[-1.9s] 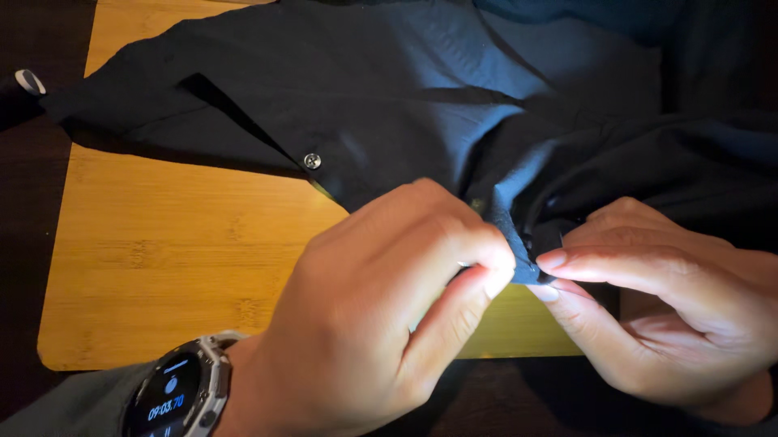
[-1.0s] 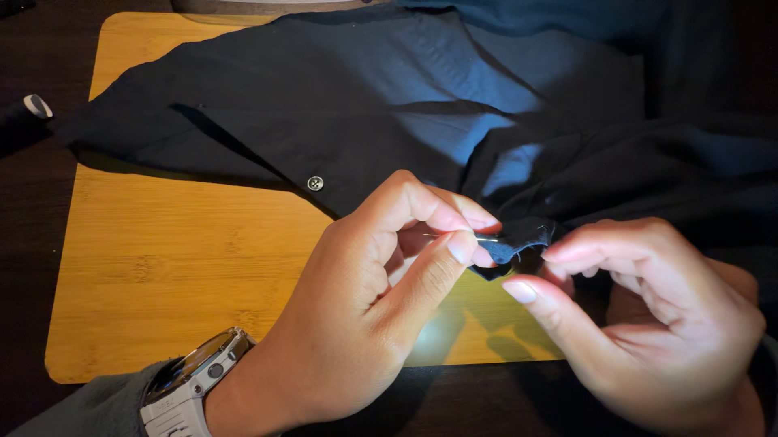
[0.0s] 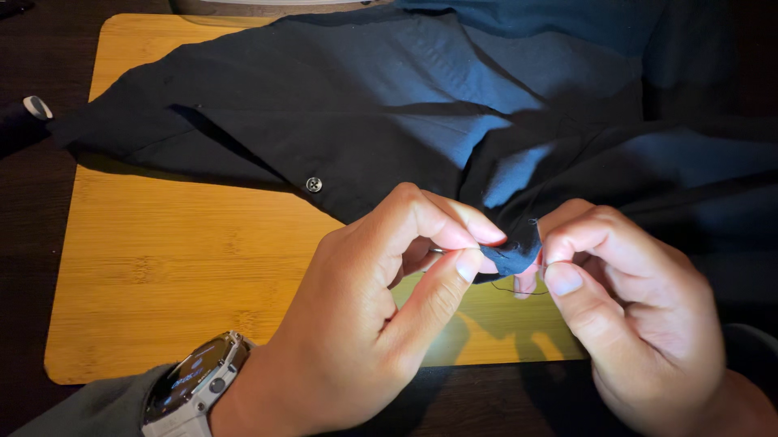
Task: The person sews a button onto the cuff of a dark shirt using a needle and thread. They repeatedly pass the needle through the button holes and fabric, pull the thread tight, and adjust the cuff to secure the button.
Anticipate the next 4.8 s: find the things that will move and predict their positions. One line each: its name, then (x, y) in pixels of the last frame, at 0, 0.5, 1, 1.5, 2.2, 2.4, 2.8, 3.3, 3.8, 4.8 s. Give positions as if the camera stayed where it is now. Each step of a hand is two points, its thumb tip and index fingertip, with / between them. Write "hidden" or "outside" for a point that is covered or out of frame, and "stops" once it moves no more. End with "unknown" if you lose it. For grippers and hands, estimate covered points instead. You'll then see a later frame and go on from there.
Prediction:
sewing needle: (456, 251) (486, 257) (487, 266) (496, 275) (494, 267) (493, 265) (491, 264) (495, 269) (501, 272) (502, 289)
length of black thread: (517, 291) (489, 303) (509, 282) (513, 282) (512, 285) (512, 288) (510, 290) hidden hidden hidden
left hand: (470, 264)/(467, 248) (476, 269)/(464, 255) (480, 275)/(463, 263) (495, 287)/(467, 272) (484, 274)/(468, 265) (487, 273)/(467, 262) (487, 274)/(467, 259) (494, 279)/(469, 268) (497, 282)/(484, 263) (496, 296)/(486, 297)
right hand: (553, 272)/(537, 274) (540, 289)/(517, 271) (552, 277)/(517, 255) (551, 277)/(513, 256) (555, 281)/(516, 258) (550, 285)/(512, 262) (550, 288)/(510, 267) (545, 288)/(520, 273) (521, 286)/(518, 264) (500, 292)/(512, 280)

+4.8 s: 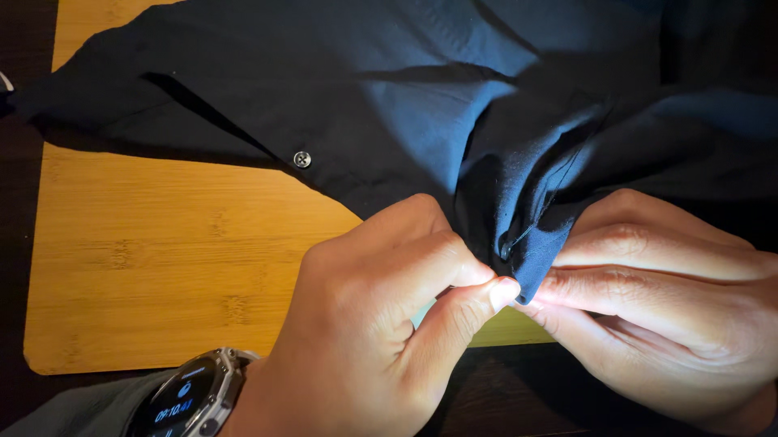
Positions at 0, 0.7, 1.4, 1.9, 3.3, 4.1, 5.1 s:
dark navy shirt: (444, 118) (448, 111) (441, 113) (438, 114) (460, 89) (458, 94) (468, 88)
sewing needle: (508, 278) (507, 266) (498, 266) (509, 281) (528, 255) (507, 238) (504, 343)
left hand: (501, 286)/(490, 287) (500, 275)/(491, 269) (483, 278)/(469, 288) (496, 294)/(491, 299) (489, 254)/(500, 257) (527, 281)/(486, 219) (445, 204)/(465, 170)
right hand: (503, 277)/(518, 265) (513, 264)/(531, 250) (534, 278)/(535, 264) (524, 287)/(523, 269) (514, 257)/(559, 225) (533, 237)/(556, 235) (523, 339)/(542, 329)

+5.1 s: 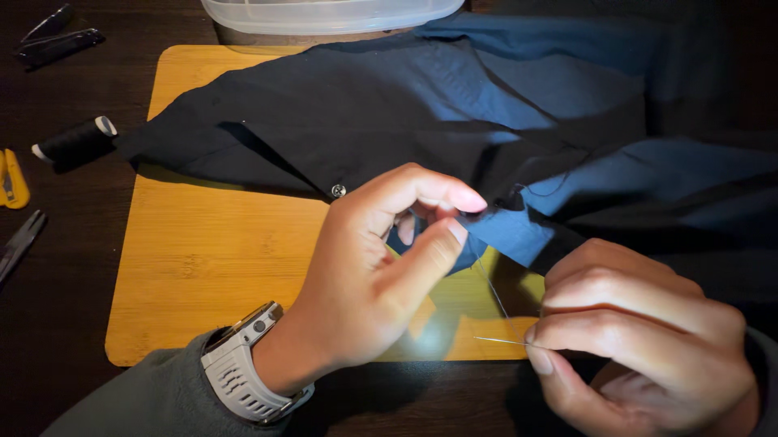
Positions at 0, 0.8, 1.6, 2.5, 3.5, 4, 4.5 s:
dark navy shirt: (474, 152) (476, 141) (479, 134) (479, 134) (467, 128) stops
length of black thread: (496, 295) hidden (528, 242) (527, 245) (457, 318) (491, 249) (547, 269)
left hand: (458, 232)/(473, 208) (470, 247)/(465, 247) (480, 227)/(468, 213) (512, 415)/(555, 403) (491, 247)/(478, 229) (491, 266)/(485, 258) (515, 378)/(508, 368)
right hand: (520, 340)/(533, 329) (530, 228)/(527, 207) (514, 201)/(502, 195) (532, 171)/(525, 170) (502, 260)/(520, 242) (514, 233)/(538, 215) (561, 182)/(578, 169)

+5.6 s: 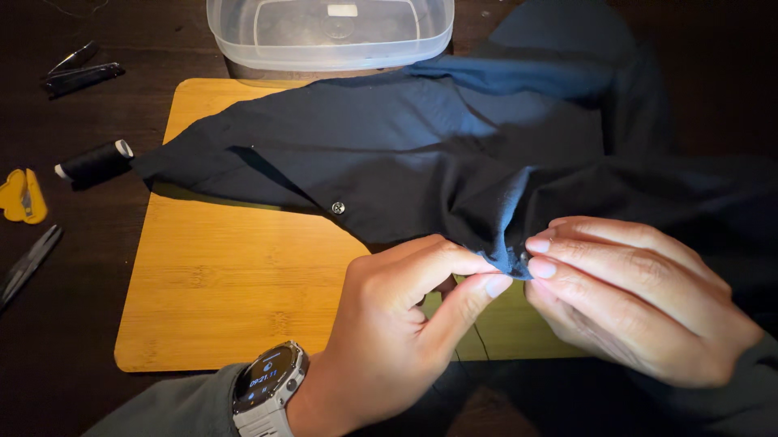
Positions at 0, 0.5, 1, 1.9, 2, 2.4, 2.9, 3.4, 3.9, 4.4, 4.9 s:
dark navy shirt: (469, 158) (475, 163) (473, 165) (471, 166) (473, 166) (473, 167) (482, 174) (517, 184) (512, 182) (520, 185) (521, 190)
length of black thread: (480, 340) (524, 316) (529, 322) (539, 332) (538, 333) (542, 336) (504, 360) (468, 382) stops
left hand: (506, 286)/(496, 278) (515, 354)/(512, 348) (526, 413)/(503, 400) (517, 391)/(499, 373) (513, 387)/(497, 371) (485, 407)/(487, 398) (499, 391)/(452, 373) (488, 241)/(487, 234) (460, 212)/(478, 203) (478, 217)/(484, 218) (479, 198)/(475, 193)
right hand: (520, 257)/(548, 254) (525, 274)/(562, 266) (543, 252)/(566, 263) (556, 261)/(577, 259) (556, 255)/(581, 254) (555, 253)/(576, 255) (545, 351)/(571, 340) (551, 346)/(570, 355) (555, 352)/(567, 341) (540, 315)/(555, 319) (533, 327)/(552, 329)

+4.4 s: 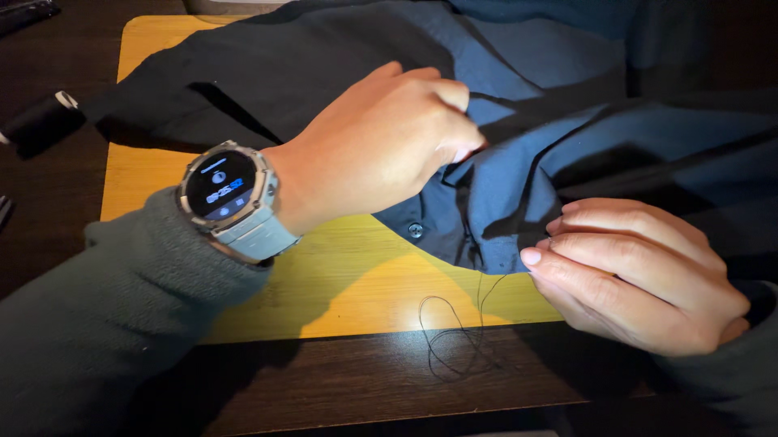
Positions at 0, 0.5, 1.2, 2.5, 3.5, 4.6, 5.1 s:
dark navy shirt: (498, 121) (499, 127) (472, 118) (474, 111) (464, 115) (440, 169) (427, 161)
length of black thread: (456, 330) (456, 330) (456, 330) (456, 330) (456, 330) (464, 336) (473, 302)
left hand: (458, 161)/(465, 162) (458, 142)/(454, 136) (453, 245)/(458, 212) (493, 232)/(496, 218) (493, 233)/(495, 211) (484, 420)/(483, 400) outside
right hand: (522, 255)/(535, 255) (515, 267)/(532, 266) (518, 277)/(520, 260) (525, 270)/(519, 255) (509, 257)/(524, 242) (540, 188)/(544, 194) (520, 175)/(526, 180)

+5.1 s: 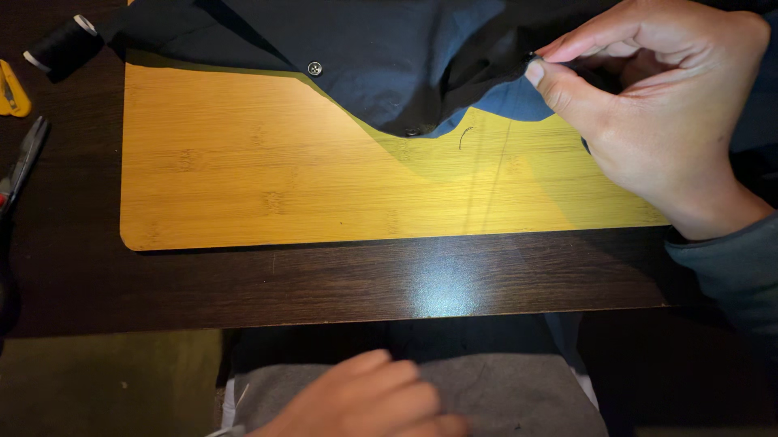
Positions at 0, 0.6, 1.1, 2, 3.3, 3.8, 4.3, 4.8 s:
dark navy shirt: (432, 55) (426, 35) outside (514, 14) (479, 16) (485, 21) (483, 13) (501, 7)
sewing needle: (242, 393) (256, 376) hidden hidden hidden hidden hidden (551, 127)
length of black thread: (486, 225) (453, 210) (425, 207) (459, 177) (454, 140) (428, 180) (439, 163) (528, 72)
left hand: (436, 433)/(443, 426) (342, 415)/(340, 411) (327, 345)/(328, 350) (489, 268)/(472, 290) (449, 231)/(450, 234) (426, 316)/(439, 301) (437, 280)/(449, 268) (532, 154)/(514, 146)
right hand: (542, 62)/(549, 67) (549, 30)/(558, 41) (546, 29)/(552, 31) outside outside outside outside outside

